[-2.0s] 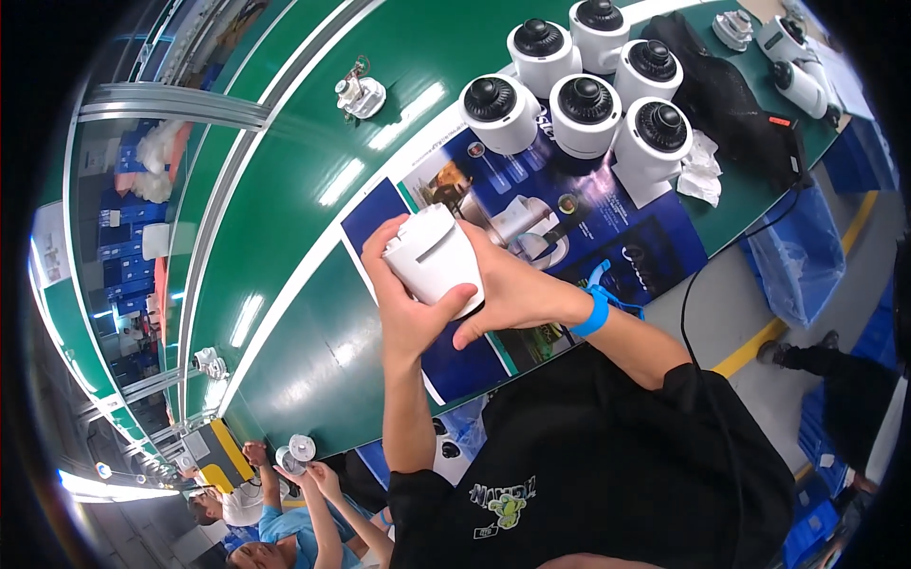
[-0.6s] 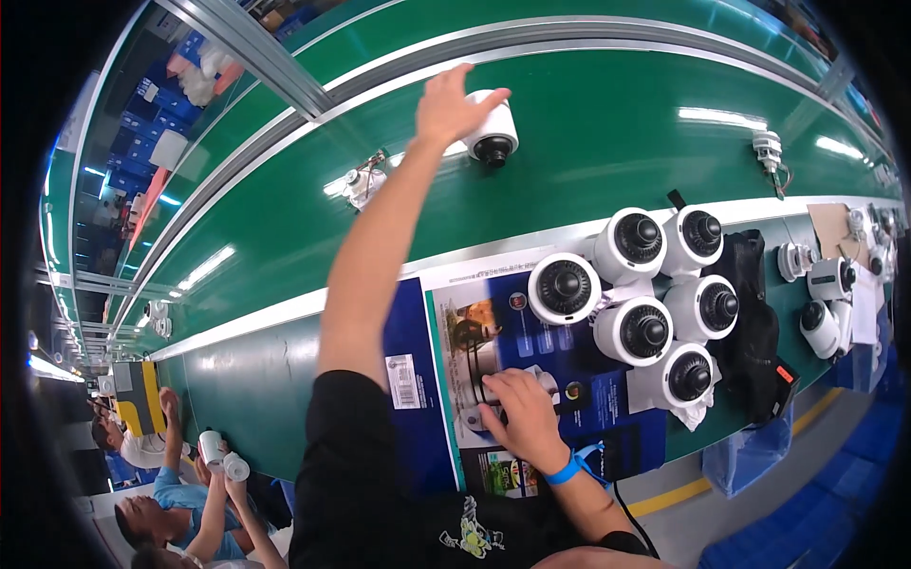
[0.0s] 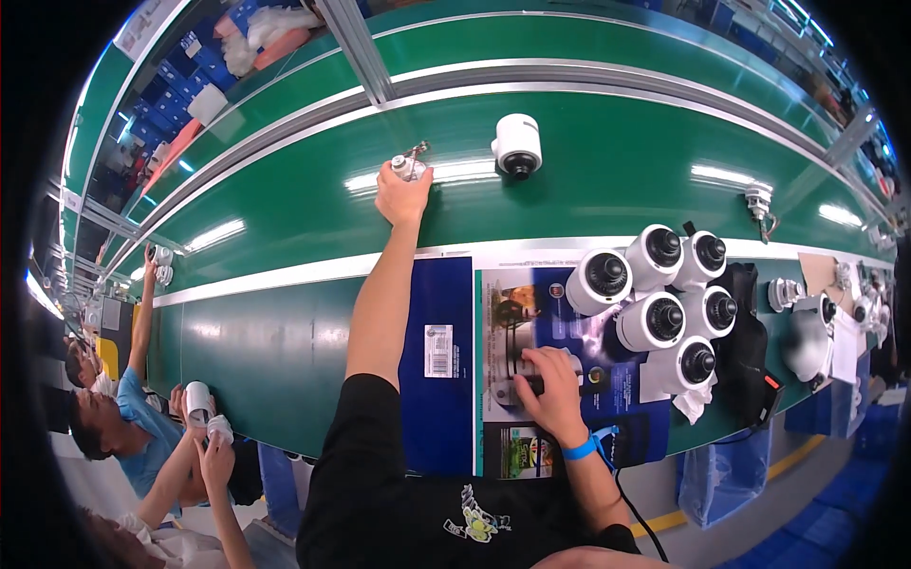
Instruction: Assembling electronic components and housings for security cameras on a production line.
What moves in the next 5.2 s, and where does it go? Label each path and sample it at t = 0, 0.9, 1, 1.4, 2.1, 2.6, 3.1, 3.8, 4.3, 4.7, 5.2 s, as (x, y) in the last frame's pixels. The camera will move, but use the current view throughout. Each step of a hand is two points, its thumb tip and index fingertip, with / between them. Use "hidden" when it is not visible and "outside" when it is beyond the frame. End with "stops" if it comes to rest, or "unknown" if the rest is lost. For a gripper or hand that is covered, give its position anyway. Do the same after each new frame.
white motor assembly with wired circuit boards: (407, 171) (562, 358) (561, 357) (558, 359) (554, 358) (541, 346) (532, 350) (547, 356) (536, 354) (530, 348) (530, 349)
white cylindrical housing with black dome: (599, 282) (599, 282) (599, 282) (566, 230) (463, 407) (442, 366) (448, 373) (456, 380) stops
left hand: (431, 171)/(383, 162) (555, 381)/(532, 291) (559, 367)/(534, 272) (562, 247)/(545, 192) (464, 440)/(464, 356) (461, 404)/(432, 322) (468, 400)/(430, 335) (463, 402)/(439, 366) (458, 405)/(432, 361) (458, 403)/(436, 363) (460, 406)/(437, 369)
right hand: (519, 379)/(528, 353) (576, 372)/(598, 361) (575, 372)/(596, 361) (576, 369)/(583, 363) (470, 437)/(488, 419) (584, 337)/(581, 311) (554, 424)/(551, 406) (514, 423)/(532, 385) (500, 415)/(506, 388) (525, 425)/(543, 397) (536, 421)/(538, 409)

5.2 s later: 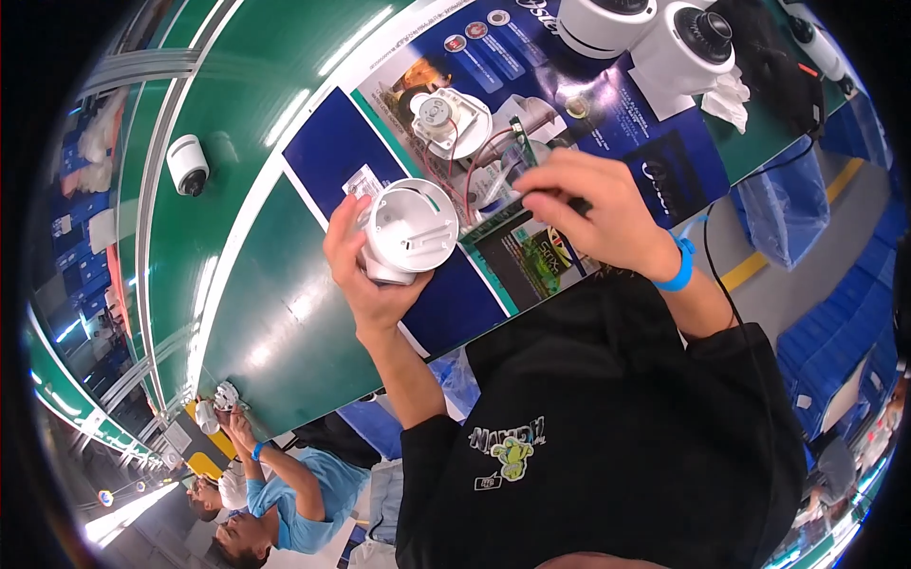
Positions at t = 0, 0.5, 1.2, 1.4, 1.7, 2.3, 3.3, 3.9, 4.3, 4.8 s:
white motor assembly with wired circuit boards: (450, 122) (455, 113) (462, 108) (455, 115) (466, 121) (456, 109) hidden (475, 129) (488, 142) (492, 134)
white cylindrical housing with black dome: (408, 230) (408, 227) (411, 215) (404, 220) (405, 219) (412, 223) (427, 221) (417, 209) (424, 201) (425, 197)
left hand: (441, 248)/(362, 228) (438, 230)/(367, 235) (431, 220)/(383, 231) (426, 222)/(385, 232) (434, 221)/(404, 228) (441, 259)/(385, 191) (446, 247)/(390, 183) (448, 236)/(390, 173) (449, 241)/(390, 167) (452, 242)/(388, 163)
right hand: (530, 209)/(521, 192) (458, 192)/(457, 190) (465, 187)/(464, 188) (458, 203)/(461, 205) (440, 206)/(423, 202) (453, 183)/(442, 173) (404, 163)/(398, 158) (487, 236)/(478, 221) (489, 251)/(477, 242) (491, 226)/(491, 219)

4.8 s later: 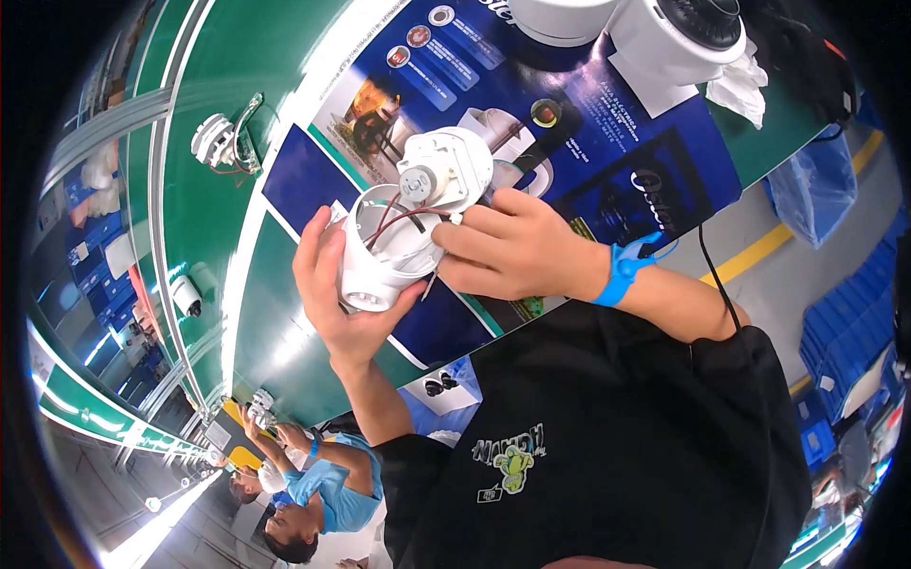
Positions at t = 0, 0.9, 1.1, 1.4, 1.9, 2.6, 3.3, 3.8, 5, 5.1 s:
white motor assembly with wired circuit boards: (446, 169) (443, 161) (461, 165) (468, 165) (478, 146) (526, 103) (554, 75) (535, 132) (559, 120) (545, 112)
white cylindrical housing with black dome: (387, 248) (402, 243) (406, 243) (408, 245) (416, 227) (452, 186) (487, 140) (454, 172) (473, 170) (473, 174)
left hand: (426, 281)/(339, 229) (439, 256)/(366, 246) (434, 250)/(372, 249) (437, 246)/(374, 252) (444, 229)/(382, 232) (478, 197)/(433, 182) (501, 170)/(484, 124) (488, 208)/(442, 148) (508, 188)/(436, 166) (515, 200)/(426, 157)
right hand: (461, 265)/(455, 264) (455, 234)/(455, 178) (488, 258)/(484, 222) (498, 256)/(497, 219) (509, 238)/(505, 199) (574, 170)/(551, 153) (564, 138)/(529, 136) (510, 192)/(482, 156) (527, 167)/(499, 134) (524, 190)/(496, 136)

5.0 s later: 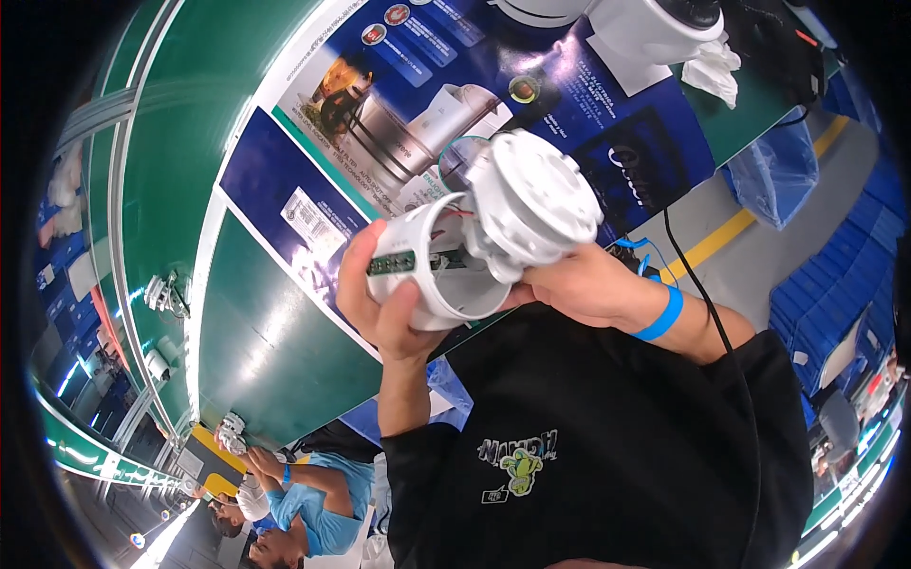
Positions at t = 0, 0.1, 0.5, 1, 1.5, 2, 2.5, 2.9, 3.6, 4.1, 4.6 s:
white motor assembly with wired circuit boards: (530, 203) (515, 195) (479, 160) (380, 213) (352, 230) (365, 237) (368, 226) (387, 223) (404, 219) (376, 164) (384, 79)
white cylindrical housing with black dome: (434, 265) (434, 272) (444, 253) (391, 237) (410, 217) (416, 205) (424, 196) (452, 183) (462, 176) (441, 128) (444, 60)
left hand: (469, 271)/(396, 279) (477, 283)/(384, 265) (485, 270)/(385, 225) (420, 275)/(331, 201) (362, 318)/(256, 197) (383, 233)/(339, 190) (394, 215)/(344, 172) (465, 217)/(415, 164) (446, 208)/(422, 144) (458, 181)/(394, 84) (435, 116)/(396, 37)
right hand: (493, 264)/(461, 214) (489, 292)/(458, 217) (519, 207)/(486, 75) (424, 318)/(391, 141) (417, 268)/(365, 173) (407, 249)/(383, 172) (404, 235)/(404, 160) (413, 227)/(427, 153) (422, 233)/(417, 140) (433, 218)/(411, 101) (403, 183)/(406, 73)

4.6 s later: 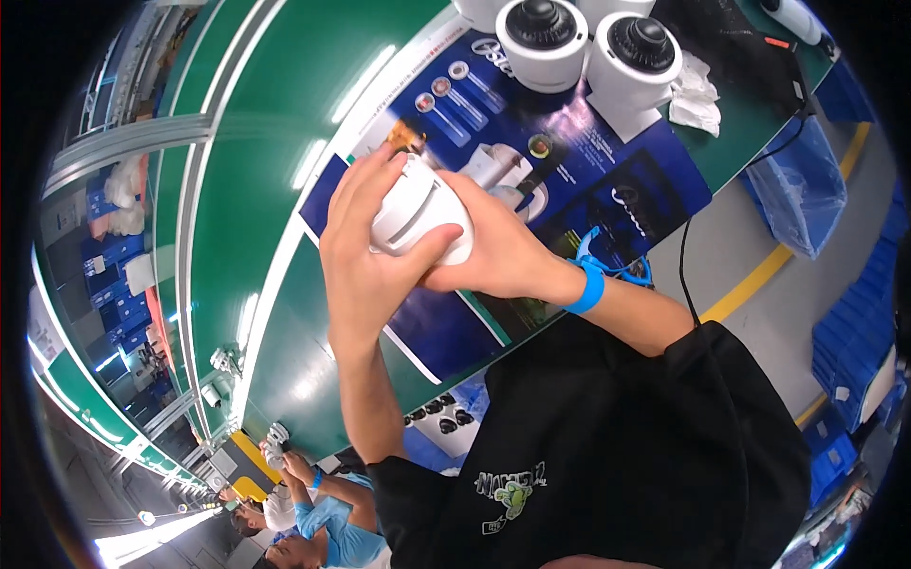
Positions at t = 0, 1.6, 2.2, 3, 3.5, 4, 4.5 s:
white cylindrical housing with black dome: (424, 216) (206, 227) stops
white cylindrical housing with black dome: hidden outside outside outside outside outside (452, 256)
left hand: (441, 232)/(401, 167) (427, 161)/(435, 166) (425, 174)/(429, 166) (416, 182)/(421, 177) (373, 91)/(361, 68) outside (461, 307)/(397, 201)
right hand: (419, 288)/(420, 185) (494, 217)/(482, 205) (484, 229)/(472, 214) (475, 237)/(466, 224) (472, 237)/(463, 226) (463, 254)/(457, 240) (437, 250)/(423, 188)

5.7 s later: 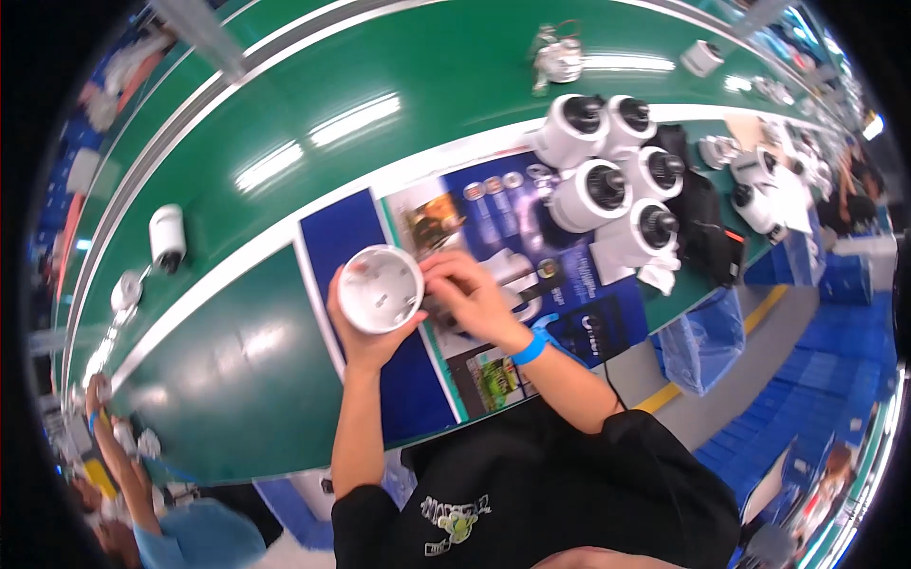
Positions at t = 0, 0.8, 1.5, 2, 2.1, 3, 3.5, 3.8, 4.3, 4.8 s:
white cylindrical housing with black dome: (380, 290) (374, 292) (368, 289) (358, 287) (358, 286) (328, 292) (351, 301) (388, 305) (451, 313) (461, 314)
white motor assembly with wired circuit boards: (559, 60) (559, 60) (500, 65) (455, 75) (451, 95) (506, 318) (516, 313) (508, 315) (525, 327) (517, 326)
left hand: (428, 319)/(344, 265) (418, 319)/(335, 271) (420, 323)/(339, 272) (414, 322)/(332, 272) (405, 316)/(326, 272) (376, 294)/(292, 265) (402, 310)/(320, 267) (409, 318)/(346, 265) (431, 318)/(398, 281) (432, 313)/(418, 301)
right hand: (432, 285)/(428, 282) (433, 289)/(424, 278) (490, 65)/(546, 54) (443, 67)/(481, 54) (440, 84)/(468, 71) (463, 264)/(445, 257) (477, 251)/(461, 249) (524, 315)/(517, 307) (489, 342)/(488, 314) (483, 330)/(488, 305)

